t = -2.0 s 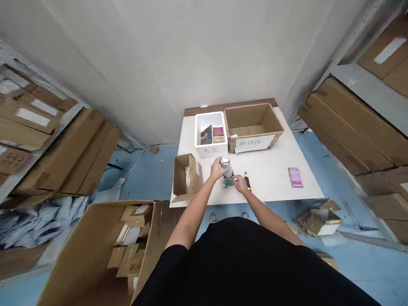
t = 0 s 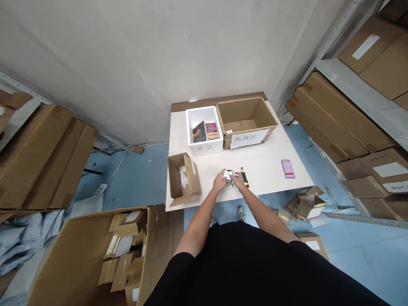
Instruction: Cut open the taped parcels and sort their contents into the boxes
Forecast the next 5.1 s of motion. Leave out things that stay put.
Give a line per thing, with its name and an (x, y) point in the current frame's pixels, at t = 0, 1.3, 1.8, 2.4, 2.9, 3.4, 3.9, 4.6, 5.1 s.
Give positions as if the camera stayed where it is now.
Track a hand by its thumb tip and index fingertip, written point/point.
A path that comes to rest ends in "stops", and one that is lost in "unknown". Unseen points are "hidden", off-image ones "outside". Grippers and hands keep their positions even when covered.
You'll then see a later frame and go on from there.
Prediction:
small green and white product box: (229, 177) (238, 121) (235, 131) (240, 126) stops
left hand: (227, 178)/(224, 169) (237, 119)/(231, 113) (236, 133)/(231, 128) (227, 134)/(227, 125) (221, 157)/(219, 147) (234, 177)/(232, 168) (213, 182)/(210, 174) (168, 194)/(161, 187) (188, 201)/(184, 189)
right hand: (230, 175)/(233, 173) (240, 117)/(239, 115) (235, 131)/(235, 130) (233, 131)/(233, 126) (228, 158)/(229, 147) (245, 179)/(245, 171) (234, 182)/(234, 173) (196, 183)/(193, 172) (194, 192)/(193, 179)

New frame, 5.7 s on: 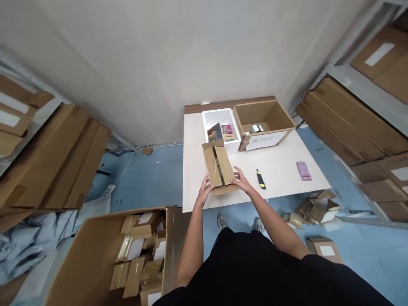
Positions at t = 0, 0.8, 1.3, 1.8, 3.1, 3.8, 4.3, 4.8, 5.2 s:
cardboard shipping box with loose flaps: (219, 167) outside outside hidden hidden hidden hidden hidden hidden
small taped brown parcel: hidden hidden hidden hidden (131, 235) (152, 225) (119, 244) (164, 195) (235, 168)
left hand: (212, 184)/(208, 175) (392, 223)/(391, 209) (405, 214)/(401, 198) (311, 176)/(309, 162) (127, 251)/(119, 252) (153, 229)/(150, 229) (123, 250)/(109, 253) (169, 210)/(154, 204) (234, 182)/(227, 173)
right hand: (231, 181)/(234, 167) outside outside (334, 176)/(328, 165) (130, 233)/(127, 226) unknown

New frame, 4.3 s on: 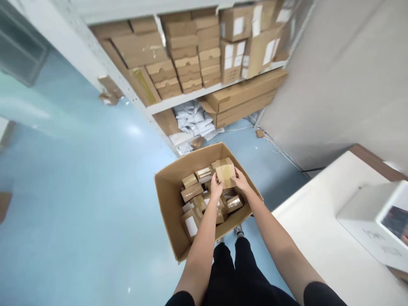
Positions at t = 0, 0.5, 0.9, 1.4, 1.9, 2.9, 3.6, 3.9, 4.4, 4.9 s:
small taped brown parcel: (225, 174) (300, 199) (396, 288) (364, 277) (366, 277) (369, 289) (367, 288) (367, 286) (367, 283) (369, 287)
black and yellow utility knife: outside outside outside outside outside (392, 286) (376, 278) (378, 280) (377, 289) hidden
left hand: (225, 181)/(218, 171) (290, 214)/(285, 194) (373, 294)/(373, 271) (343, 279)/(345, 268) (359, 290)/(369, 264) (369, 305)/(373, 276) (368, 303)/(372, 275) (364, 299)/(369, 274) stops
right hand: (231, 177)/(230, 167) (310, 220)/(315, 205) outside (376, 304)/(374, 301) outside (399, 299)/(399, 283) (378, 288)/(377, 274) (377, 286)/(376, 273) (378, 302)/(380, 283) outside/(383, 300)

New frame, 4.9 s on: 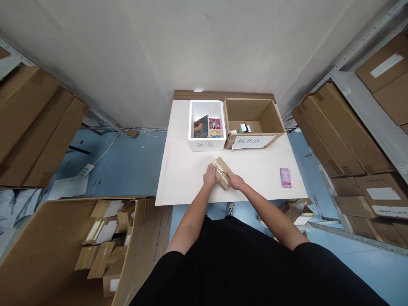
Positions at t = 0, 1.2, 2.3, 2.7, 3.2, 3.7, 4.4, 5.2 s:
black and yellow utility knife: hidden (240, 174) (237, 177) (236, 177) (235, 174) (238, 181) (236, 182) (247, 181)
left hand: (222, 182)/(218, 167) (223, 182)/(214, 171) (220, 185)/(222, 175) (220, 185)/(222, 173) (221, 185)/(222, 172) (224, 178)/(222, 174) (222, 173)/(220, 165) (223, 174)/(221, 166)
right hand: (228, 182)/(226, 173) (231, 176)/(237, 167) (236, 177)/(236, 180) (235, 176)/(239, 181) (233, 174)/(238, 177) (236, 179)/(240, 186) (235, 183)/(235, 180) (241, 182)/(245, 181)

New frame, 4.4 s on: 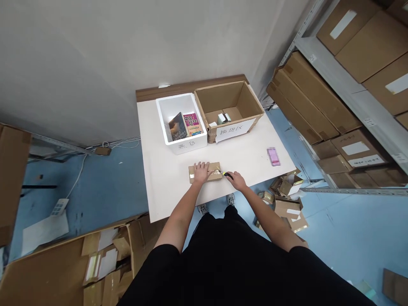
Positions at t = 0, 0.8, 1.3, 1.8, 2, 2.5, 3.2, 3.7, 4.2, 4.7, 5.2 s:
small taped brown parcel: (205, 173) (206, 173) (209, 174) (214, 171) (208, 171) (203, 172) stops
black and yellow utility knife: (228, 175) (239, 171) (222, 161) (229, 168) (226, 163) (217, 157) (225, 168) (221, 166) stops
left hand: (213, 170)/(208, 162) (213, 171)/(209, 163) (208, 176)/(202, 168) (213, 187)/(219, 175) (215, 184)/(216, 172) (209, 177)/(211, 171) (207, 179)/(208, 171) stops
right hand: (227, 176)/(227, 172) (233, 174)/(237, 172) (216, 162)/(222, 161) (223, 173)/(230, 169) (221, 169)/(227, 166) (214, 165)/(218, 158) (220, 166)/(225, 171) stops

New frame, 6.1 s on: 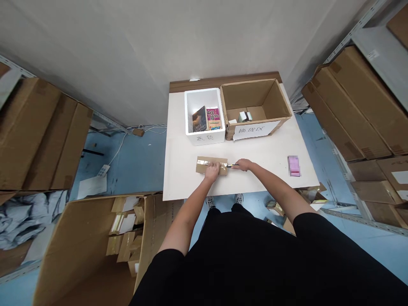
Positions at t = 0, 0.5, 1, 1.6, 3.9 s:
black and yellow utility knife: (235, 166) (236, 171) (233, 174) (232, 174) (234, 167)
right hand: (230, 169)/(238, 171) (232, 169)/(236, 174) (230, 170)/(233, 176) (229, 169)/(231, 175) (226, 165)/(231, 167)

